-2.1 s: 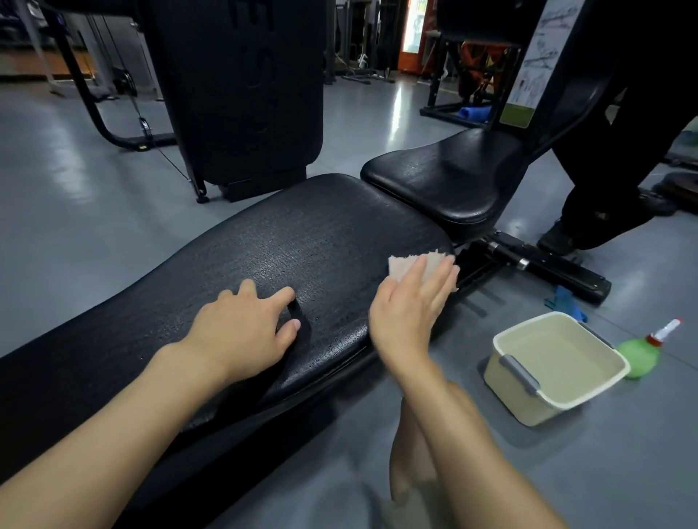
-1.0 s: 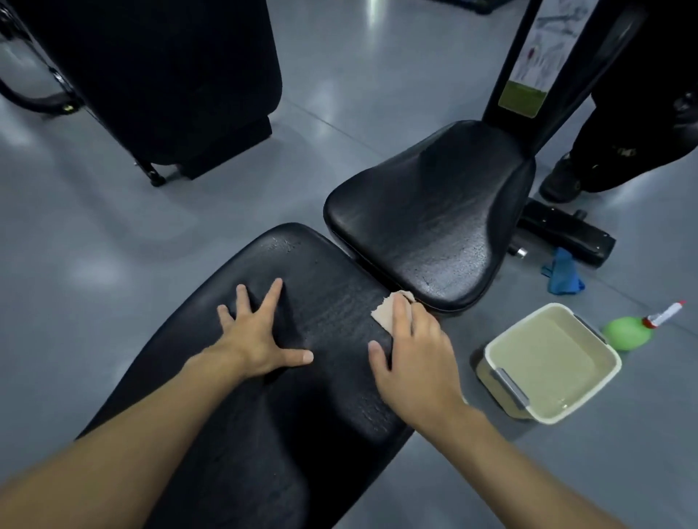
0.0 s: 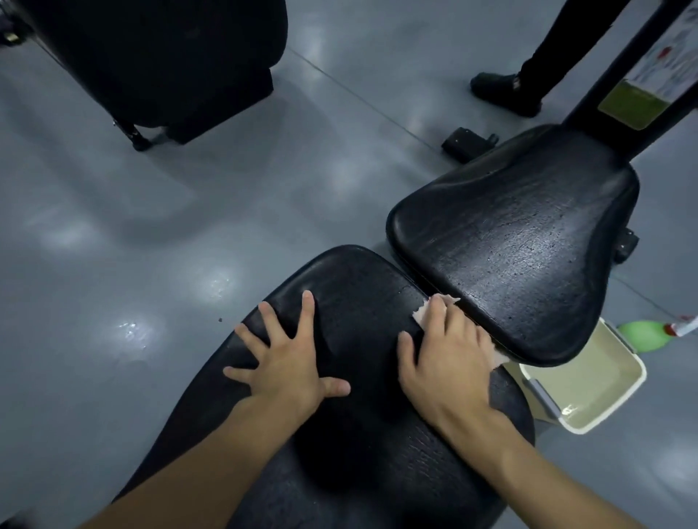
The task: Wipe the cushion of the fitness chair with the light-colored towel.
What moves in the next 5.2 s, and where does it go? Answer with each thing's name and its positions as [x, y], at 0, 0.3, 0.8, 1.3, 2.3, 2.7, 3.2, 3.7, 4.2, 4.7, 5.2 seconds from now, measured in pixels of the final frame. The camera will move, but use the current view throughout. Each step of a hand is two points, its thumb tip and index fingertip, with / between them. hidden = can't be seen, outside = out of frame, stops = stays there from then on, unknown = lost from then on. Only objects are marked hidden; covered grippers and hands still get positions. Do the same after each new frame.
light-colored towel: [432, 311] [395, 272] [359, 261] [346, 241] [282, 285] [273, 295] [221, 349] [221, 347] [169, 419] [160, 424] hidden
left hand: [348, 381]/[306, 286] [345, 385]/[303, 289] [346, 384]/[300, 288] [347, 381]/[298, 289] [274, 418]/[190, 366] [275, 418]/[191, 373] [232, 491]/[150, 434] [215, 524]/[130, 464] [217, 518]/[126, 470] outside outside
right hand: [411, 337]/[443, 307] [377, 292]/[398, 260] [387, 286]/[367, 245] [353, 246]/[359, 252] [255, 313]/[275, 306] [252, 320]/[267, 309] [222, 353]/[233, 335] [220, 349]/[244, 332] [160, 426]/[183, 400] [152, 432]/[177, 402] [98, 520]/[125, 478]

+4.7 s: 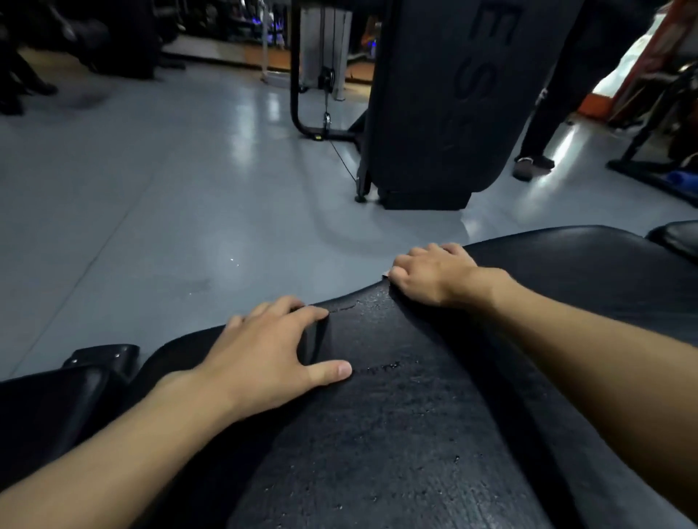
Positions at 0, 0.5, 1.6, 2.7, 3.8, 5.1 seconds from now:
light-colored towel: [387, 276] hidden [158, 348] [37, 515] outside outside
left hand: [356, 367]/[331, 303] [267, 415]/[266, 343] [96, 516]/[145, 423] outside/[13, 519] outside outside
right hand: [394, 265]/[400, 275] [322, 299]/[333, 302] [162, 346]/[171, 340] outside outside outside

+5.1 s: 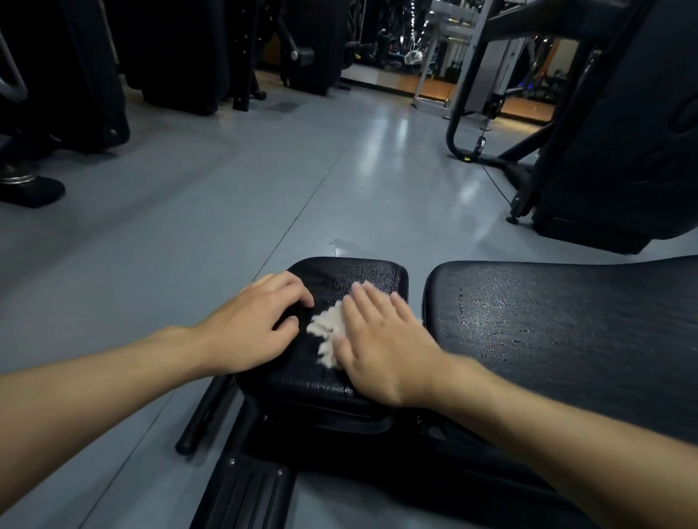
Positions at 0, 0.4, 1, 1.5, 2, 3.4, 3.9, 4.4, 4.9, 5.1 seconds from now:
light-colored towel: [332, 327] [328, 329] [309, 326] [310, 283] [280, 366] [297, 331] [336, 269] [384, 283] [330, 281] [373, 296]
left hand: [294, 318]/[311, 309] [284, 324]/[302, 311] [268, 314]/[280, 311] [271, 338]/[281, 314] [245, 330]/[250, 325] [323, 326]/[321, 292] [337, 270]/[333, 252] [395, 286]/[399, 264] [349, 293]/[352, 265] [403, 321]/[413, 291]
right hand: [335, 329]/[346, 291] [333, 338]/[345, 295] [311, 339]/[319, 295] [314, 286]/[322, 261] [287, 387]/[278, 329] [400, 305]/[403, 274] [410, 306]/[419, 272] [418, 306]/[427, 275] [425, 310]/[428, 282] [429, 310]/[429, 282]

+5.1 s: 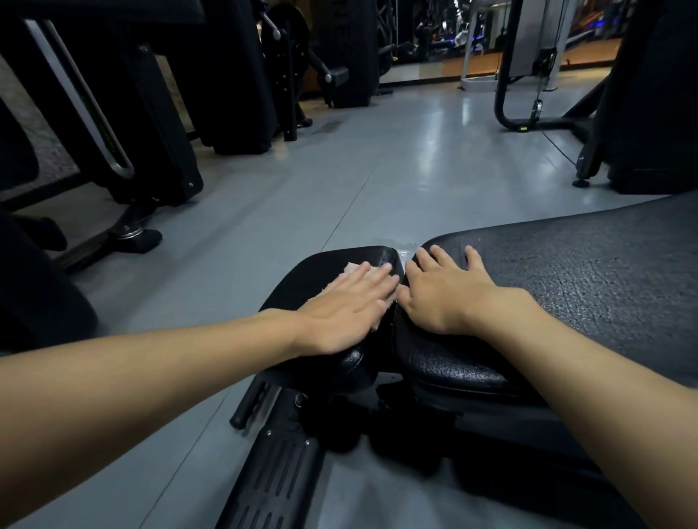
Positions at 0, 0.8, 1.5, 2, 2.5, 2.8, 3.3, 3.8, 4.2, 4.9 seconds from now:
light-colored towel: [351, 277] [337, 322] [335, 311] [380, 265] [357, 253] [335, 273] [295, 311] [248, 355] [246, 334] [361, 366]
left hand: [378, 295]/[393, 268] [368, 357]/[387, 318] [274, 302]/[306, 283] [275, 301]/[311, 288] [296, 301]/[312, 284] [289, 323]/[295, 277] [280, 327]/[278, 285] [217, 303]/[224, 282] [216, 337]/[242, 313] [333, 389]/[347, 319]
right hand: [400, 282]/[411, 258] [387, 297]/[372, 280] [306, 326]/[336, 295] [338, 275]/[387, 263] [334, 251]/[367, 254] [308, 252]/[337, 252] [279, 262]/[295, 280] [223, 328]/[255, 344] [235, 385]/[243, 396] [400, 294]/[383, 279]

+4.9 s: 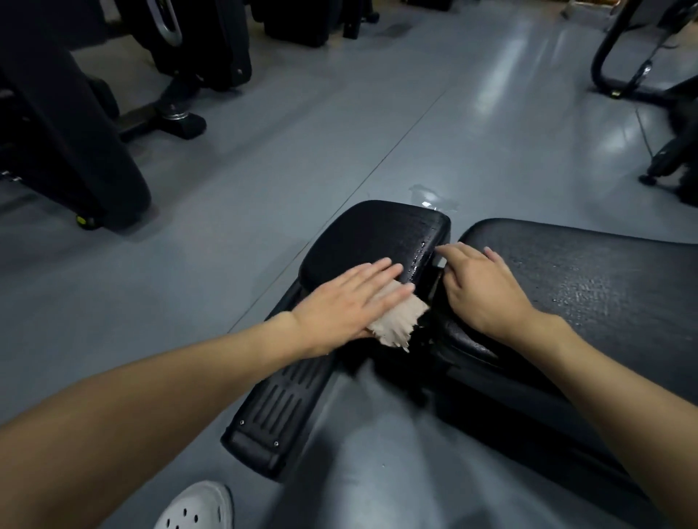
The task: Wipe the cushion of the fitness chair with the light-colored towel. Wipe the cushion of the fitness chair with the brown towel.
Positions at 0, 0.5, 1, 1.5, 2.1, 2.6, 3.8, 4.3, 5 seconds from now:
light-colored towel: [398, 316] [372, 299] [366, 294] [368, 259] [485, 257] outside hidden hidden hidden
left hand: [370, 326]/[397, 276] [368, 322]/[372, 258] [363, 262]/[370, 256] [335, 247]/[355, 237] [444, 242]/[477, 238] outside unknown
right hand: [449, 268]/[435, 248] [447, 267]/[431, 251] [398, 256]/[405, 246] [381, 260]/[387, 235] [498, 268]/[494, 243] outside unknown

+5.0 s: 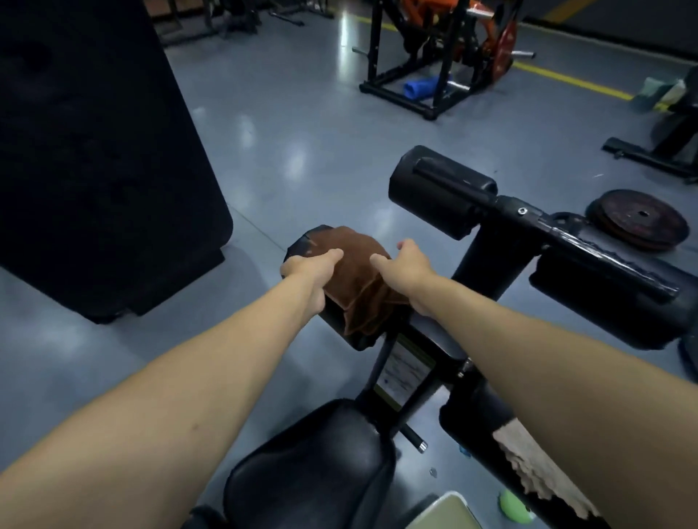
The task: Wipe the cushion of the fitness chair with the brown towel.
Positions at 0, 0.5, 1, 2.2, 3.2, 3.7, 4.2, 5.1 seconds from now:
brown towel: [354, 278] [316, 298] [338, 478] [355, 460] [351, 500] [326, 457] [340, 517] [315, 497]
left hand: [344, 243]/[308, 260] [304, 292]/[308, 289] [308, 500]/[286, 479] [317, 506]/[304, 472] outside/[299, 504] outside/[287, 524] outside/[285, 523] outside
right hand: [373, 253]/[401, 244] [325, 302]/[330, 279] [342, 501]/[360, 436] [340, 473]/[329, 441] [339, 525]/[324, 485] [300, 475]/[291, 446] outside/[308, 506] [291, 523]/[275, 497]

